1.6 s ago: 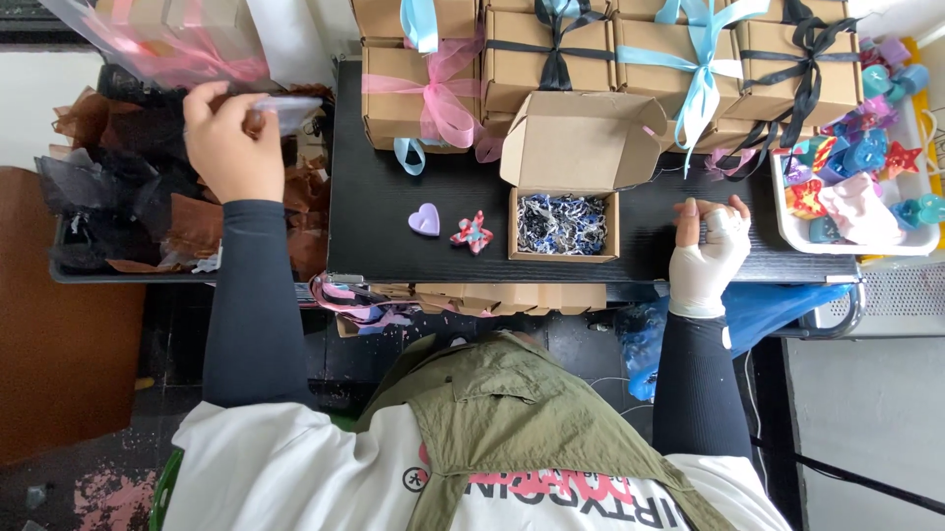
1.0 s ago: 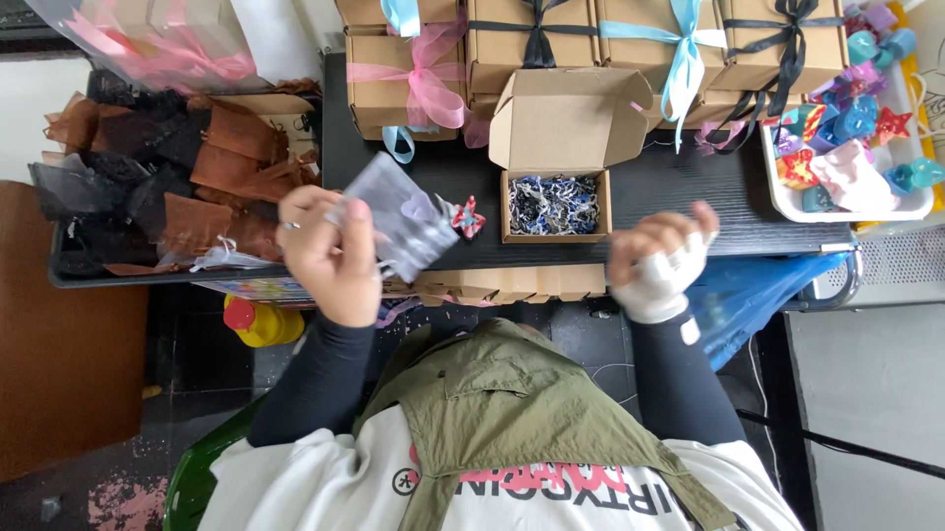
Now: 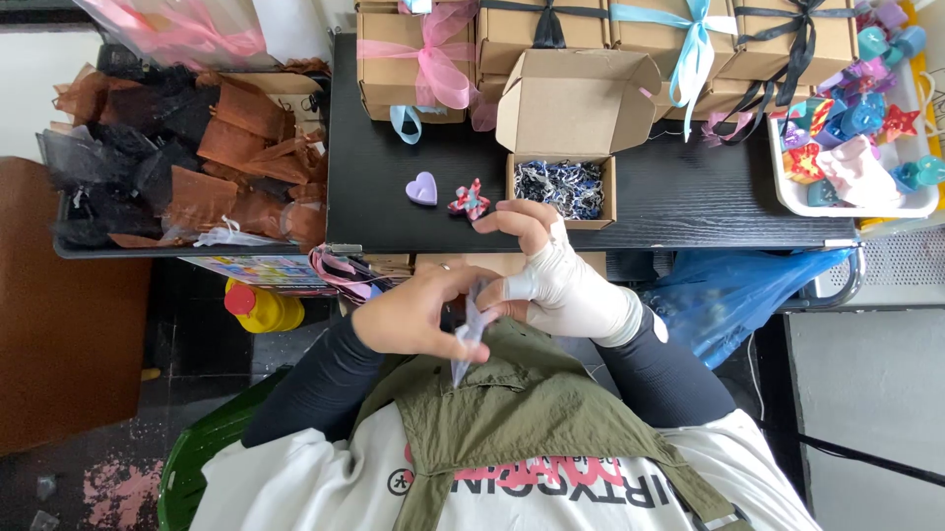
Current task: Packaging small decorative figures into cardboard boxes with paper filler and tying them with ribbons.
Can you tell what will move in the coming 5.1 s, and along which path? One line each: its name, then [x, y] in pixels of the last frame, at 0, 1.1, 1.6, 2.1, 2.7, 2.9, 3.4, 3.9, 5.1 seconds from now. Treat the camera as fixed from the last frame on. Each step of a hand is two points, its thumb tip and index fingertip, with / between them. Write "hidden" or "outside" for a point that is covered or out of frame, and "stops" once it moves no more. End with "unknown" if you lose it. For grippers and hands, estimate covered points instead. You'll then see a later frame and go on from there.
sheer grey drawstring pouch: [471, 327] [399, 257] [488, 251] [531, 251] [524, 244] [524, 250] [553, 286] [553, 278] [539, 246]
purple heart figure: [422, 189] [432, 174] [540, 241] [547, 252] [520, 242] [519, 247] [533, 266] [549, 287] [541, 263]
left hand: [480, 359]/[499, 284] [407, 278]/[394, 247] [482, 264]/[479, 229] [529, 272]/[528, 233] [551, 264]/[525, 231] [555, 269]/[524, 235] [528, 260]/[556, 265] [532, 256]/[530, 255] [524, 243]/[541, 228]
right hand: [490, 323]/[484, 302] [424, 205]/[429, 151] [527, 287]/[534, 220] [538, 296]/[556, 225] [528, 294]/[558, 235] [525, 292]/[547, 244] [571, 299]/[589, 274] [583, 305]/[601, 279] [547, 283]/[578, 211]

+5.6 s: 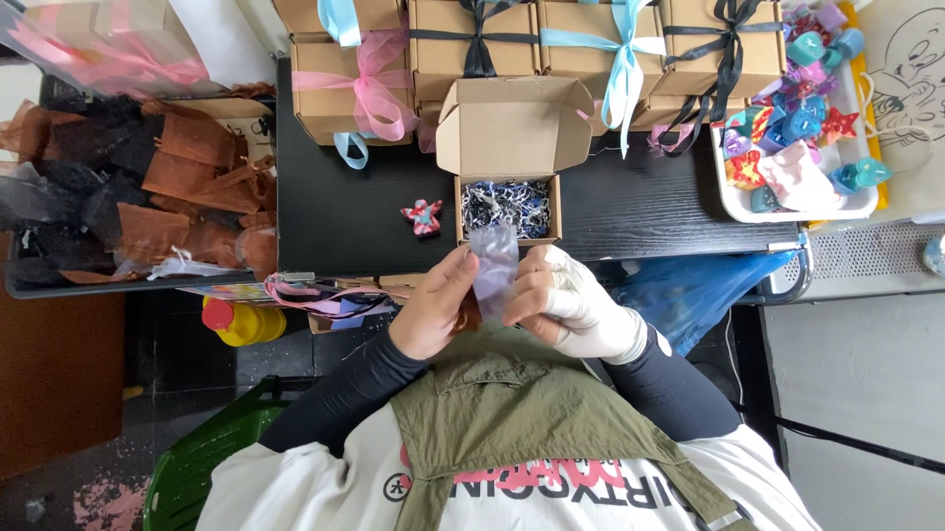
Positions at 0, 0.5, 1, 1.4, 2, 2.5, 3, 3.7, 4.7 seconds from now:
sheer grey drawstring pouch: [493, 270] [497, 269] [474, 298] [509, 284] [526, 266] [527, 206] [522, 210] stops
purple heart figure: [493, 285] [497, 289] [471, 304] [507, 294] [520, 282] [520, 251] [521, 224] stops
red and blue star figure: [422, 217] [422, 217] [422, 217] [422, 217] [422, 217] [422, 217] [422, 217] [417, 210] [445, 232]
left hand: [467, 255]/[503, 245] [486, 265]/[493, 265] [432, 241]/[461, 259] [471, 261]/[505, 252] [518, 267]/[511, 242] [479, 246]/[474, 238] [476, 249]/[469, 236] [423, 237]/[393, 191] [447, 256]/[422, 216]
right hand: [519, 317]/[516, 317] [503, 283]/[528, 259] [547, 319]/[558, 320] [567, 277]/[569, 270] [524, 279]/[529, 236] [524, 217]/[544, 192] [509, 223]/[531, 198] [506, 253]/[528, 190] [515, 225]/[555, 184]

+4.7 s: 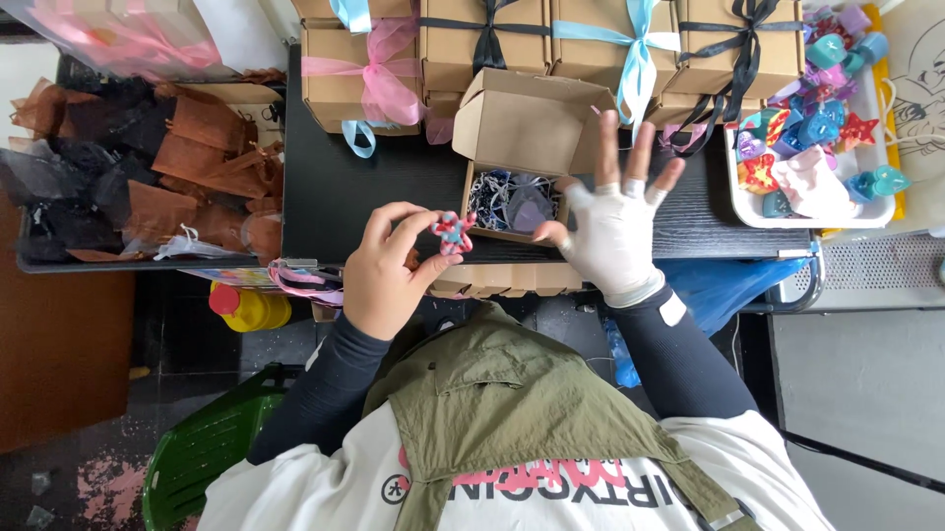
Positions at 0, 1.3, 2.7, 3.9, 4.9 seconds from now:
red and blue star figure: [453, 232] [505, 254] [544, 314] [550, 323] [535, 307]
sheer brown drawstring pouch: hidden hidden [488, 274] [499, 323] [497, 301]
left hand: [455, 255]/[431, 215] [497, 278]/[489, 230] [492, 275]/[508, 233] [516, 378]/[523, 252] [506, 320]/[497, 284]
right hand: [524, 227]/[566, 187] [566, 218]/[584, 202] [538, 354]/[527, 289] [554, 364]/[537, 301] [530, 344]/[527, 273]

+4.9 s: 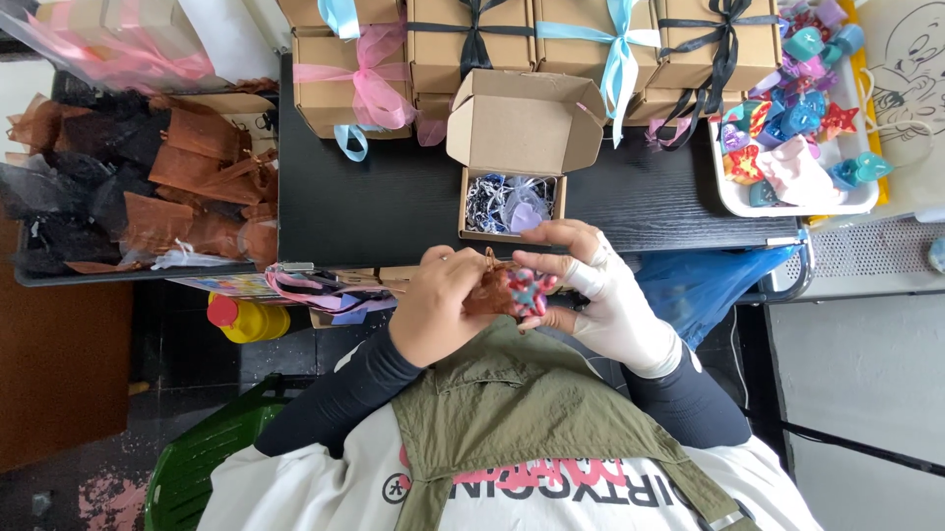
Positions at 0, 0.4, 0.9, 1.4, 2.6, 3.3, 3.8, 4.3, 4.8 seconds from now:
red and blue star figure: [527, 292] [515, 300] [499, 275] [514, 277] [514, 324] [482, 279] [513, 260] [501, 203] [487, 218]
sheer brown drawstring pouch: [492, 291] [496, 298] [486, 279] [505, 284] [513, 310] [487, 276] [518, 257] [505, 196] [488, 213]
left hand: [501, 310]/[490, 274] [513, 316]/[502, 271] [519, 310]/[504, 265] [536, 331]/[534, 285] [481, 266]/[533, 252] [448, 238]/[474, 201] [490, 234]/[499, 197] [480, 251]/[482, 237] [462, 266]/[477, 250]
right hand: [524, 330]/[519, 260] [531, 325]/[495, 263] [509, 330]/[524, 286] [524, 309]/[530, 301] [529, 303]/[548, 288] [587, 336]/[594, 330] [512, 258]/[544, 252] [522, 189]/[533, 183] [509, 212]/[502, 201]

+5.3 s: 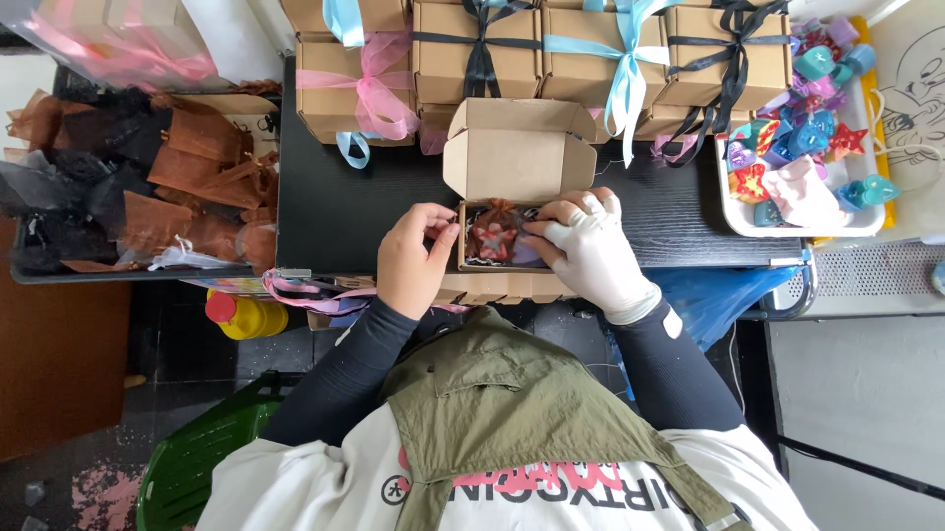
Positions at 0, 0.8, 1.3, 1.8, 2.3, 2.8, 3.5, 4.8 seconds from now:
cardboard box with paper filler: [511, 236] [511, 236] [503, 241] [505, 248] [505, 260] [509, 269] [531, 267] [490, 225]
left hand: [456, 225]/[447, 216] [478, 217]/[466, 217] [464, 225]/[427, 192] [483, 293]/[414, 200] [474, 288]/[442, 210] [486, 293]/[465, 238] [500, 299]/[459, 221] [464, 274]/[479, 250]
right hand: [529, 247]/[532, 229] [529, 262]/[546, 219] [566, 237]/[582, 222] [561, 262]/[586, 187] [543, 308]/[560, 218] [545, 318]/[563, 250] [552, 298]/[625, 202] [518, 264]/[503, 237]

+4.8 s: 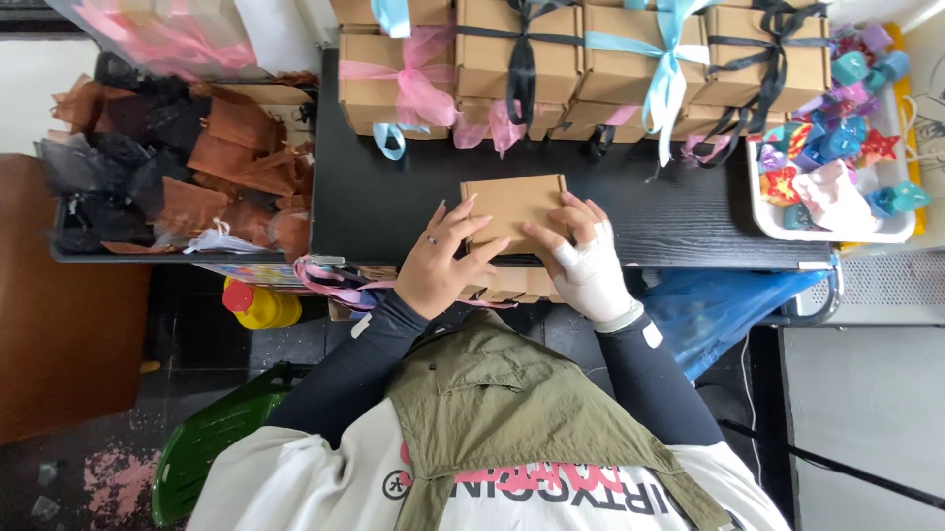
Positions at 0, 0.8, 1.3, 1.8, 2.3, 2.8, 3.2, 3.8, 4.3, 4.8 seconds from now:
cardboard box with paper filler: [514, 214] [525, 180] stops
long pink ribbon: hidden [320, 271] [317, 267] [317, 266] [316, 266] [321, 266] [306, 267] [345, 293] [503, 286] [552, 275]
left hand: [485, 262]/[502, 238] [328, 273]/[302, 278] [305, 267]/[299, 266] [308, 264]/[302, 266] [305, 265]/[297, 268] [304, 250]/[300, 252] [280, 261]/[276, 260] [357, 349]/[368, 344] [476, 292]/[487, 273] [477, 308]/[473, 327]
right hand: [539, 256]/[527, 226] [522, 236]/[535, 186] [524, 236]/[534, 186] [524, 238]/[534, 188] [526, 236]/[535, 188] [527, 234]/[536, 188] [526, 235]/[535, 188] [533, 246]/[545, 216] [505, 309]/[513, 301] [629, 257]/[639, 258]

